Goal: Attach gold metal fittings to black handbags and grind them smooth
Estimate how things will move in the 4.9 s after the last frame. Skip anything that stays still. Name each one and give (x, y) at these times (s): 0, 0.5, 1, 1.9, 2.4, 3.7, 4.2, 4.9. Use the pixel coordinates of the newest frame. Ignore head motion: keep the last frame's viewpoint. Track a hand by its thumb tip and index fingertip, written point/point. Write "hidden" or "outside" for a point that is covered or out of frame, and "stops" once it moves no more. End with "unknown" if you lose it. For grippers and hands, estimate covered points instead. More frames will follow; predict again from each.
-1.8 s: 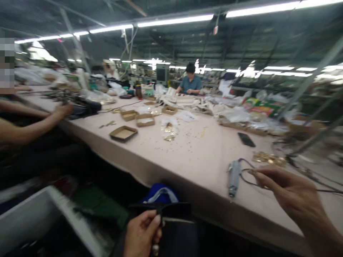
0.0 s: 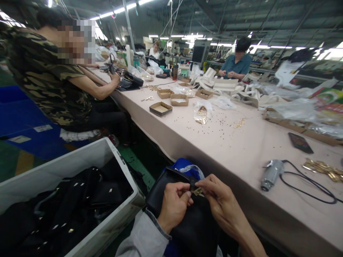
black handbag: (183, 217) (185, 218) (184, 217) (184, 217) (184, 219) (191, 227) (189, 227) (188, 233)
gold metal clasp fitting: (197, 191) (194, 193) (192, 193) (191, 194) (192, 199) (196, 204) stops
left hand: (192, 193)/(195, 190) (191, 197)/(198, 192) (191, 196)/(199, 193) (193, 193)/(194, 194) (194, 186)/(190, 198) (202, 194)/(195, 201) (201, 196)/(193, 203) (194, 196)/(192, 201)
right hand: (204, 188)/(198, 187) (198, 186)/(196, 189) (195, 184)/(194, 187) (194, 184)/(194, 193) (195, 189)/(194, 202) (199, 200)/(199, 214) (197, 203)/(196, 217) (203, 206)/(194, 205)

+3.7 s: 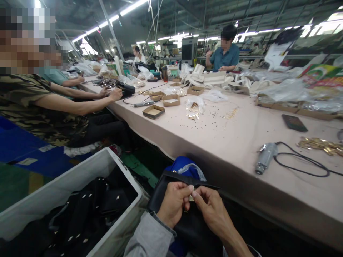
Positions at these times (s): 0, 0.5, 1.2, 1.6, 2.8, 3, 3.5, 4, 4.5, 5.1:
black handbag: (186, 217) (186, 218) (185, 223) (188, 211) (188, 192) (190, 182) (185, 178) (181, 175) (181, 202) (180, 201)
gold metal clasp fitting: (191, 196) (192, 194) (188, 195) (190, 172) (188, 172) (186, 170) (183, 167) (179, 165) (181, 168) (182, 168)
small gold metal backplate: hidden hidden hidden hidden hidden hidden hidden (188, 120) (181, 165) (183, 167)
left hand: (195, 185)/(190, 193) (195, 188)/(189, 196) (188, 189)/(186, 194) (190, 174)/(192, 174) (184, 178)/(188, 175) (185, 177)/(185, 174) unknown
right hand: (193, 192)/(196, 205) (192, 195)/(193, 209) (196, 196)/(187, 196) (192, 171)/(192, 174) (191, 169)/(190, 173) (192, 157)/(192, 162) (192, 111)/(196, 112) (186, 116)/(188, 120) (180, 161)/(182, 164) (183, 163)/(184, 165)

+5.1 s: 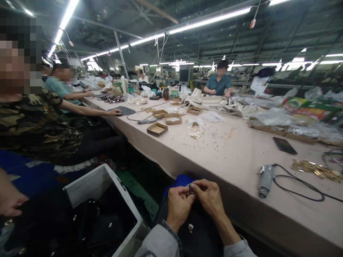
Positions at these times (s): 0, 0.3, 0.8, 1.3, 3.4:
right hand: (192, 185)/(192, 186) (192, 185)/(191, 185) (196, 187)/(194, 187) (199, 186)/(197, 187) (200, 191)/(199, 187)

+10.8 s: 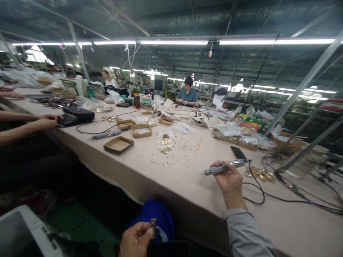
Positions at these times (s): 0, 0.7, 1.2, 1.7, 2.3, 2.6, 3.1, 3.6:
gray corded electric hand tool: (224, 168) (200, 207) (197, 208) (193, 211) (176, 206) (171, 208) (178, 204) (193, 208)
black handbag: (169, 249) outside outside outside outside outside outside outside
gold metal clasp fitting: (153, 228) (167, 233) (166, 233) (166, 233) (164, 234) (165, 235) (166, 238) (166, 239)
small gold metal backplate: (153, 226) (167, 232) (166, 232) (166, 232) (164, 233) (165, 234) (166, 237) (166, 238)
left hand: (155, 223)/(154, 231) (163, 237)/(166, 241) (163, 236)/(165, 239) (162, 238)/(165, 241) (162, 241)/(163, 243) (163, 241)/(164, 245) (164, 242)/(165, 246) (165, 244)/(166, 250)
right hand: (228, 162)/(228, 163) (193, 210)/(193, 202) (187, 211)/(188, 204) (180, 218)/(181, 211) (161, 229)/(162, 222) (159, 237)/(162, 229) (163, 227)/(164, 221) (177, 216)/(181, 212)

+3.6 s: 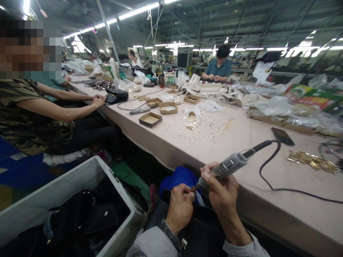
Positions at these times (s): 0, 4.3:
gray corded electric hand tool: (222, 170) (257, 141)
right hand: (206, 173)/(209, 171) (261, 136)/(262, 138)

